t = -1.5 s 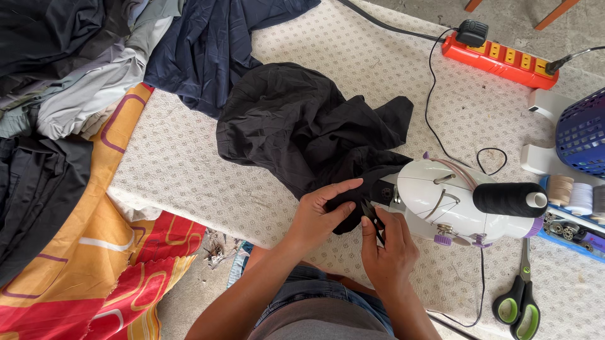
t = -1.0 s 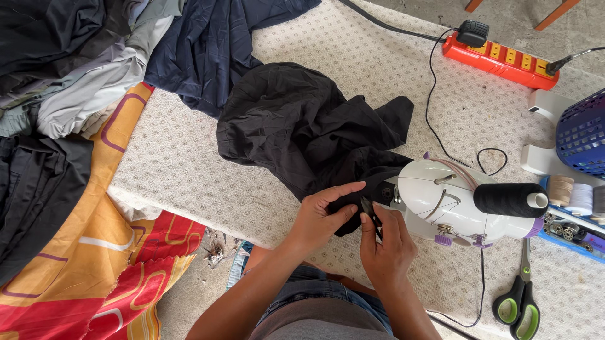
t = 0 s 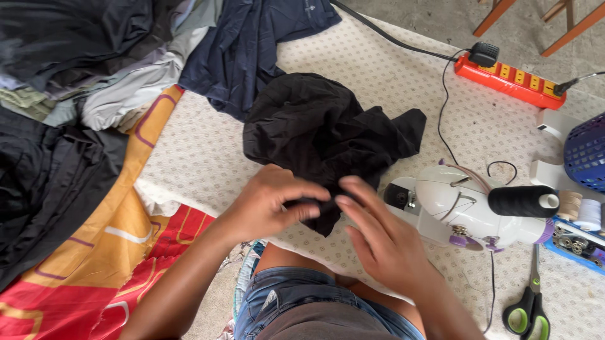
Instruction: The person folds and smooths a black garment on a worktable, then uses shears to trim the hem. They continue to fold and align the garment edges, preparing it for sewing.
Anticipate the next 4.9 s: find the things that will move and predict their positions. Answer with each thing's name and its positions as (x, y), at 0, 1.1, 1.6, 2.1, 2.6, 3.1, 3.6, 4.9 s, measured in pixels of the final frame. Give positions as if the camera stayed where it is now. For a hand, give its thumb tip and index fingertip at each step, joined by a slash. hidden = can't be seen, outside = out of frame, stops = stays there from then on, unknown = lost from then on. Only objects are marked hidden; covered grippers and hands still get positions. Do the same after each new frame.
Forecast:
black garment: (326, 142) (303, 153) (304, 151) (305, 149) (319, 155) (320, 153) (321, 155) (271, 129)
left hand: (315, 216)/(320, 199) (197, 170)/(212, 158) (227, 177)/(219, 169) (216, 161)/(216, 148) (240, 179)/(233, 161) (294, 213)/(270, 177) (265, 202)/(232, 173) (303, 160)/(302, 144)
right hand: (353, 232)/(351, 208) (293, 258)/(299, 237) (351, 181)/(350, 178) (364, 162)/(366, 153) (340, 183)/(341, 174) (346, 197)/(346, 182) (346, 188)/(347, 181) (336, 216)/(334, 197)

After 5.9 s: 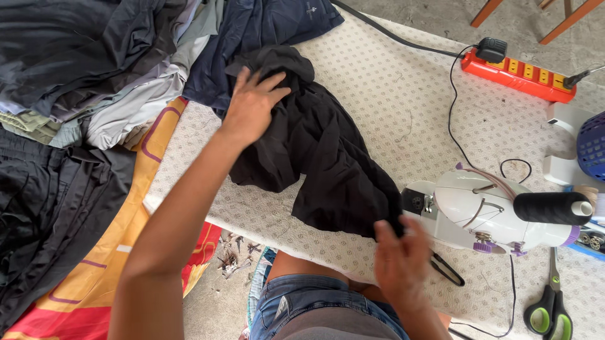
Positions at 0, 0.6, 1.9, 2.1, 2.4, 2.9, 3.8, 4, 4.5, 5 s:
black garment: (307, 146) (298, 142) (306, 177) (307, 176) (306, 179) (305, 172) (296, 170) (286, 186) (287, 161) (257, 81)
left hand: (270, 96)/(287, 83) (314, 229)/(315, 200) (304, 229)/(304, 234) (311, 213)/(310, 212) (329, 230)/(329, 217) (279, 211)/(286, 218) (296, 214)/(302, 200) (242, 231)/(255, 215) (157, 239)/(162, 221) (213, 189)/(214, 173)
right hand: (384, 237)/(381, 221) (326, 239)/(325, 236) (376, 237)/(373, 240) (361, 231)/(358, 219) (346, 220)/(345, 216) (379, 215)/(372, 221) (354, 261)/(337, 242) (347, 174)/(341, 165) (340, 52)/(354, 44) (263, 67)/(269, 51)

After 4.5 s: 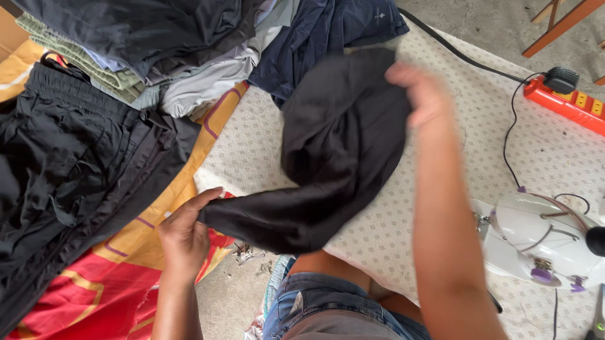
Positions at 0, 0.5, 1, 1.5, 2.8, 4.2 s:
black garment: (336, 156) (327, 73) (345, 67) (345, 122) (378, 133) (364, 116)
left hand: (206, 208)/(215, 192) (259, 172)/(261, 156) (264, 177)/(260, 160) (369, 255)/(372, 258) (361, 51)/(356, 44) (315, 92)/(309, 102)
right hand: (402, 58)/(415, 53) (346, 58)/(354, 44) (329, 136)/(335, 126) (279, 197)/(278, 193) (462, 80)/(468, 70) (400, 136)/(401, 120)

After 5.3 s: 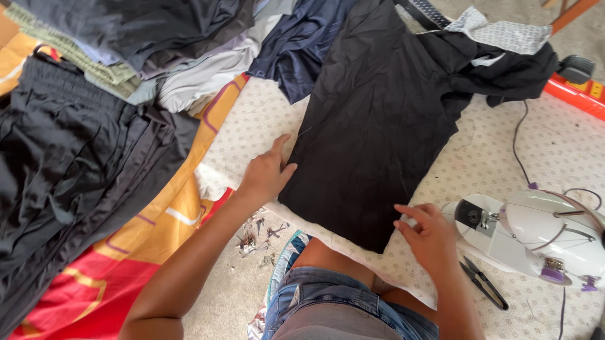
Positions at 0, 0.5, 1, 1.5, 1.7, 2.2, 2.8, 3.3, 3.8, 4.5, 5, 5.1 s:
black garment: (378, 118) (385, 119) (383, 116) (383, 122) (383, 121) (383, 124) (377, 126) (385, 124) (384, 124) (384, 124) (383, 130) (383, 131)
left hand: (295, 165)/(291, 142) (293, 202)/(289, 197) (302, 203)/(297, 194) (282, 199)/(295, 187) (279, 197)/(300, 183) (291, 215)/(310, 199) (320, 89)/(312, 100) (328, 84)/(316, 77) (325, 158)/(309, 122) (366, 173)/(375, 151) (334, 154)/(330, 125) (330, 154)/(328, 125)
right hand: (399, 222)/(401, 204) (378, 243)/(377, 239) (382, 220)/(385, 221) (374, 238)/(374, 218) (394, 242)/(387, 217) (388, 264)/(391, 254) (437, 142)/(443, 126) (450, 145)/(473, 124) (396, 207)/(401, 185) (379, 172)/(383, 153) (382, 176)/(403, 152) (393, 179)/(414, 156)

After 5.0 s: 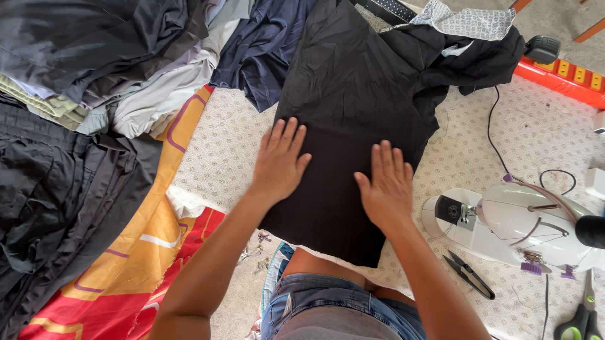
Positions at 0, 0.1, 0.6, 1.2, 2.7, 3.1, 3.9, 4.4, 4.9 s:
black garment: (354, 127) (354, 128) (360, 129) (360, 119) (359, 106) (365, 109) (344, 133) (347, 142) (348, 140)
left hand: (310, 156)/(303, 126) (305, 157)/(300, 127) (266, 224)/(284, 195) (266, 193)/(278, 183) (332, 193)/(340, 166) (303, 163)/(291, 137) (266, 170)/(252, 170) (262, 180)/(242, 156) (360, 233)/(357, 201)
right hand: (359, 173)/(378, 146) (370, 175)/(389, 149) (395, 253)/(372, 230) (383, 242)/(367, 221) (328, 206)/(339, 168) (368, 214)/(376, 185) (354, 251)/(349, 227) (350, 293)/(357, 248) (394, 290)/(398, 262)

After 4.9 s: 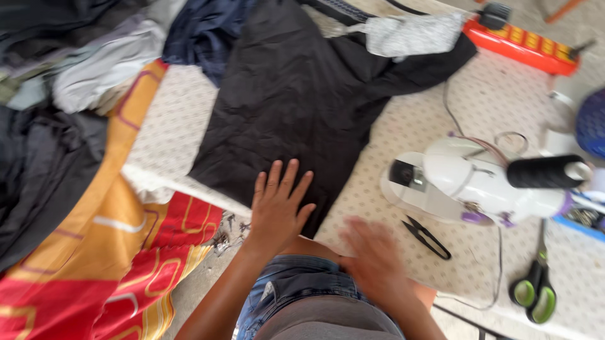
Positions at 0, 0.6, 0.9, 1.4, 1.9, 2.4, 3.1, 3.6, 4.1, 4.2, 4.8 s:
black garment: (298, 109) (298, 109) (293, 111) (286, 113) stops
green and black handled scissors: (538, 272) (539, 293) (490, 280) (382, 251) (375, 248) (363, 239) (357, 232) (358, 232) (348, 229) (343, 227) (341, 227)
left hand: (313, 203)/(309, 171) (313, 206)/(305, 175) (316, 225)/(307, 219) stops
right hand: (348, 256)/(351, 229) (513, 309)/(534, 316) (470, 293)/(484, 295) (394, 270)/(409, 278) (390, 263)/(412, 274) (371, 253)/(392, 264) (363, 250)/(391, 252) (361, 253)/(385, 258) (354, 247)/(382, 250) (350, 246)/(378, 248) (346, 249)/(373, 249)

